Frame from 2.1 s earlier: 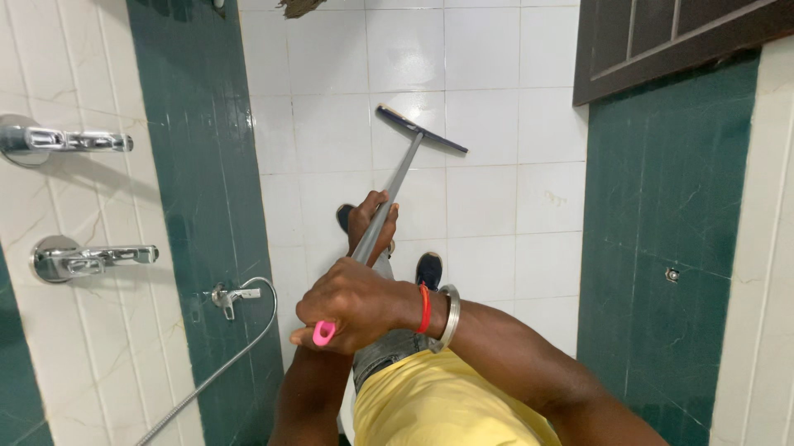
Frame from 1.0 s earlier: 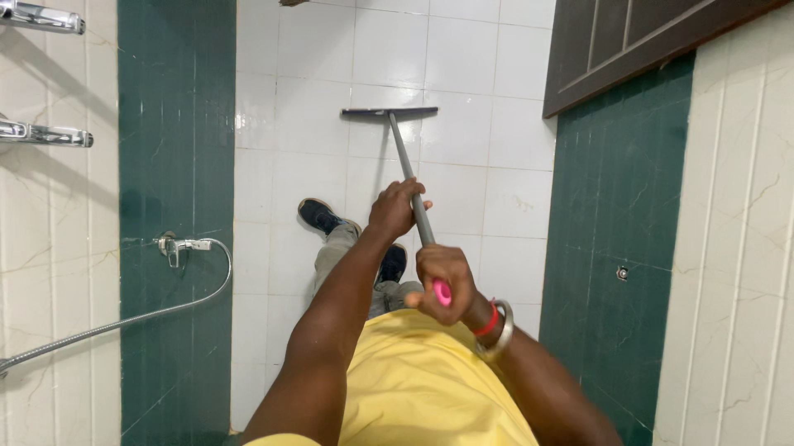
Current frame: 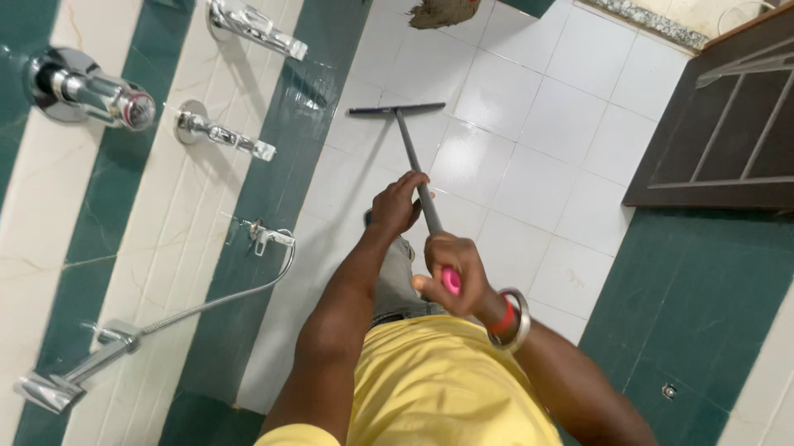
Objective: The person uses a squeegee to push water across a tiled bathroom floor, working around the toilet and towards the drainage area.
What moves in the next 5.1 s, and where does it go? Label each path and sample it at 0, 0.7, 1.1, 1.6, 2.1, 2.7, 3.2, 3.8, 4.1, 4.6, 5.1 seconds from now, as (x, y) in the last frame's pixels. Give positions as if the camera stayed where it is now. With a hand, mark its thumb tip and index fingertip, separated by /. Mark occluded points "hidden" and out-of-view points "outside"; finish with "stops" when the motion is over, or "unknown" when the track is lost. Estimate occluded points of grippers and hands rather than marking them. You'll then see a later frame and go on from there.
floor squeegee with grey handle and pink tip: (418, 176) (398, 58) (386, 28) (395, 111) (394, 16) (411, 58) (417, 74) (407, 35) (405, 63) (420, 51) (396, 15)
left hand: (427, 200)/(425, 185) (419, 102)/(415, 88) (405, 75)/(395, 74) (423, 131)/(415, 132) (415, 41)/(413, 38) (442, 92)/(429, 82) (445, 117)/(436, 104) (435, 71)/(429, 59) (435, 100)/(424, 87) (442, 107)/(446, 88) (415, 53)/(413, 53)
right hand: (416, 283)/(448, 282) (350, 119)/(384, 131) (348, 102)/(371, 101) (384, 167)/(419, 160) (345, 36)/(376, 51) (426, 79)/(454, 79) (428, 144)/(444, 141) (407, 68)/(432, 77) (439, 98)/(470, 103) (406, 87)/(430, 108) (350, 56)/(371, 63)

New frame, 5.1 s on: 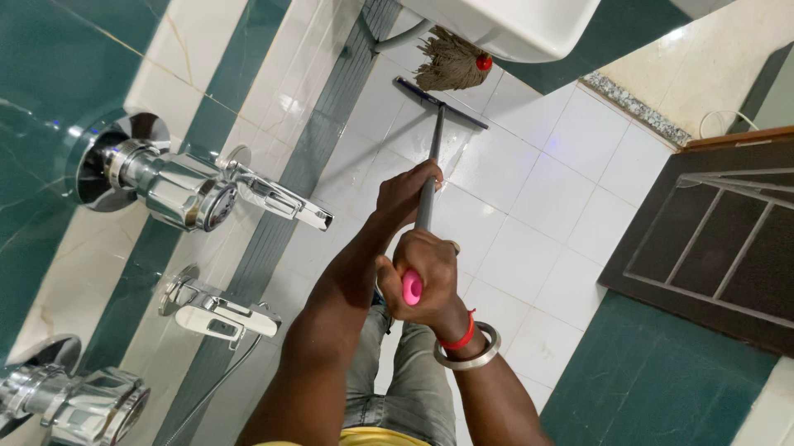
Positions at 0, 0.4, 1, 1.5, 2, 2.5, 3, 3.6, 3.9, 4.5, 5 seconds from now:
floor squeegee with grey handle and pink tip: (432, 173) (426, 229) (415, 155) (399, 158) (417, 267) (416, 186) (426, 300) (466, 240) (446, 215) (411, 193) (399, 256)
left hand: (439, 184)/(436, 182) (444, 239)/(440, 232) (430, 177)/(426, 157) (410, 164)/(408, 169) (452, 273)/(440, 268) (441, 199)/(427, 202) (456, 298)/(441, 299) (460, 262)/(471, 235) (431, 240)/(446, 215) (419, 200)/(412, 195) (413, 259)/(406, 258)
right hand: (387, 258)/(412, 278) (423, 368)/(450, 377) (325, 218)/(352, 233) (302, 255)/(331, 258) outside/(457, 441) (373, 321)/(411, 318) outside (393, 302)/(416, 321) (350, 270)/(377, 289) (315, 288)/(339, 292) (374, 429)/(396, 425)

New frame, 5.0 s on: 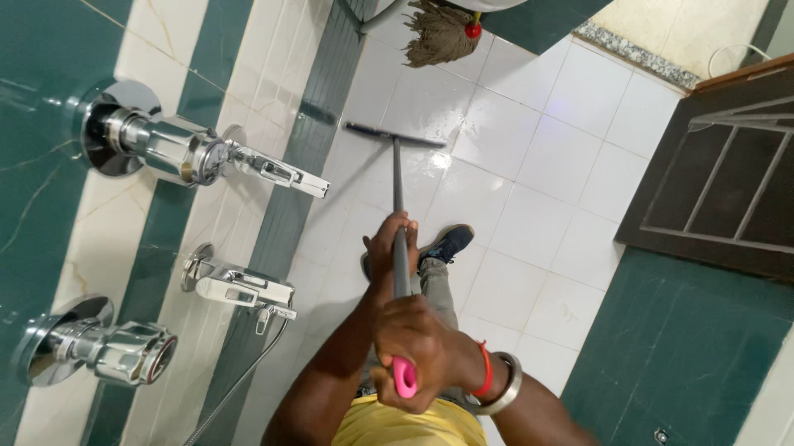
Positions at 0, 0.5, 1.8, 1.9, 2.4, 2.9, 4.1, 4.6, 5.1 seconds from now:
floor squeegee with grey handle and pink tip: (399, 218) (440, 237) (413, 280) (419, 274) (433, 179) (399, 156) (404, 268) (414, 164) (378, 179)
left hand: (417, 225)/(410, 225) (463, 237)/(452, 240) (445, 291)/(433, 281) (451, 289)/(437, 280) (447, 178)/(445, 180) (409, 173)/(413, 165) (426, 271)/(421, 264) (434, 182)/(428, 169) (392, 211)/(382, 190)
right hand: (388, 369)/(407, 361) (418, 376)/(452, 377) outside/(524, 442) outside (387, 269)/(412, 284) (331, 243)/(351, 250) outside/(431, 431) (363, 274)/(394, 268) (340, 285)/(349, 276)

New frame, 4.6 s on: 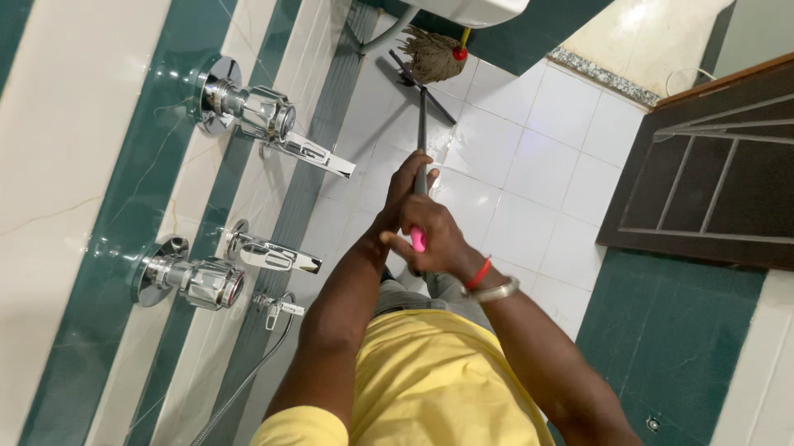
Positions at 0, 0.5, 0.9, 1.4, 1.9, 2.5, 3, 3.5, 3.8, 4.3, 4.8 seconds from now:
floor squeegee with grey handle and pink tip: (422, 154) (393, 165) (406, 213) (422, 151) (436, 176) (434, 236) (482, 145) (542, 172) (556, 168) (523, 57) (516, 87)
left hand: (436, 175)/(430, 164) (403, 195)/(394, 178) (425, 222)/(414, 208) (437, 161)/(432, 153) (451, 192)/(441, 175) (462, 252)/(447, 236) (492, 164)/(481, 153) (540, 196)/(534, 188) (554, 198)/(547, 188) (548, 70)/(537, 70) (524, 96)/(511, 97)
right hand: (385, 242)/(412, 237) (363, 256)/(372, 247) (410, 328)/(429, 313) (415, 229)/(430, 218) (462, 258)/(478, 246) (514, 412)/(499, 361) (615, 182)/(599, 201) (741, 176)/(723, 201) outside/(777, 175) outside outside

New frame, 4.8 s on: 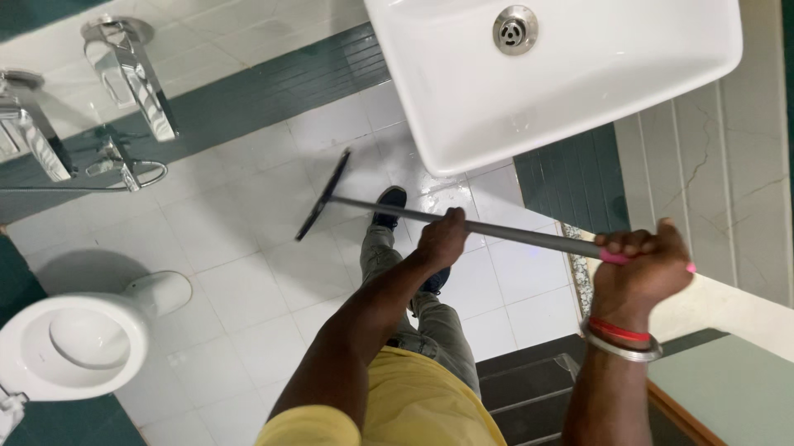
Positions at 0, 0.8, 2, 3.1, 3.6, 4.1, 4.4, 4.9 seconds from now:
floor squeegee with grey handle and pink tip: (447, 222) (508, 264) (451, 243) (346, 232) (361, 181) (273, 197) (260, 206) (287, 162)
left hand: (462, 234)/(454, 223) (517, 269)/(516, 262) (454, 231)/(453, 224) (379, 223)/(371, 217) (399, 175)/(394, 174) (318, 176)/(307, 173) (309, 179)/(298, 178) (329, 138)/(321, 142)
right hand: (661, 234)/(647, 246) (713, 378)/(679, 389) (604, 283)/(596, 305) (484, 210)/(480, 241) (599, 127)/(573, 133) (323, 38)/(332, 78) (288, 33)/(310, 78) outside

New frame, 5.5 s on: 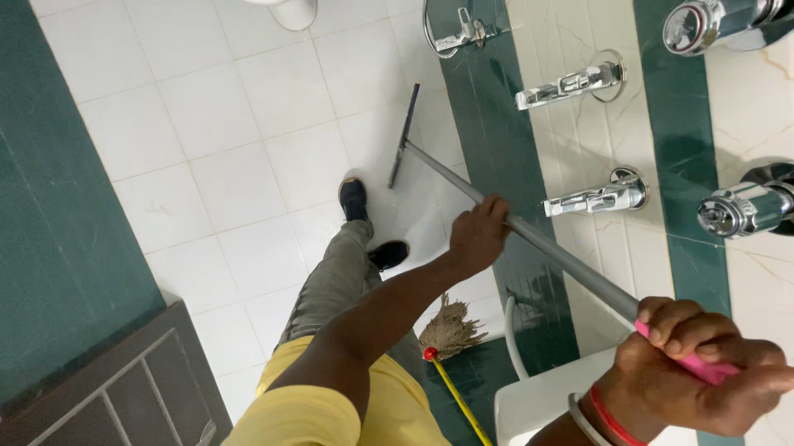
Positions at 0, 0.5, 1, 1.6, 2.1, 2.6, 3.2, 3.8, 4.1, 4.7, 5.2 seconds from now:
floor squeegee with grey handle and pink tip: (493, 208) (475, 92) (411, 35) outside (355, 20) outside outside outside outside outside outside
left hand: (503, 227)/(500, 211) (501, 118)/(497, 102) (451, 84)/(450, 76) (467, 32)/(459, 29) (392, 62)/(385, 54) outside (376, 21)/(374, 8) (349, 27)/(349, 16) (318, 23)/(316, 24) outside outside
right hand: (785, 365)/(690, 357) (603, 24)/(571, 97) outside outside outside outside outside outside outside outside outside

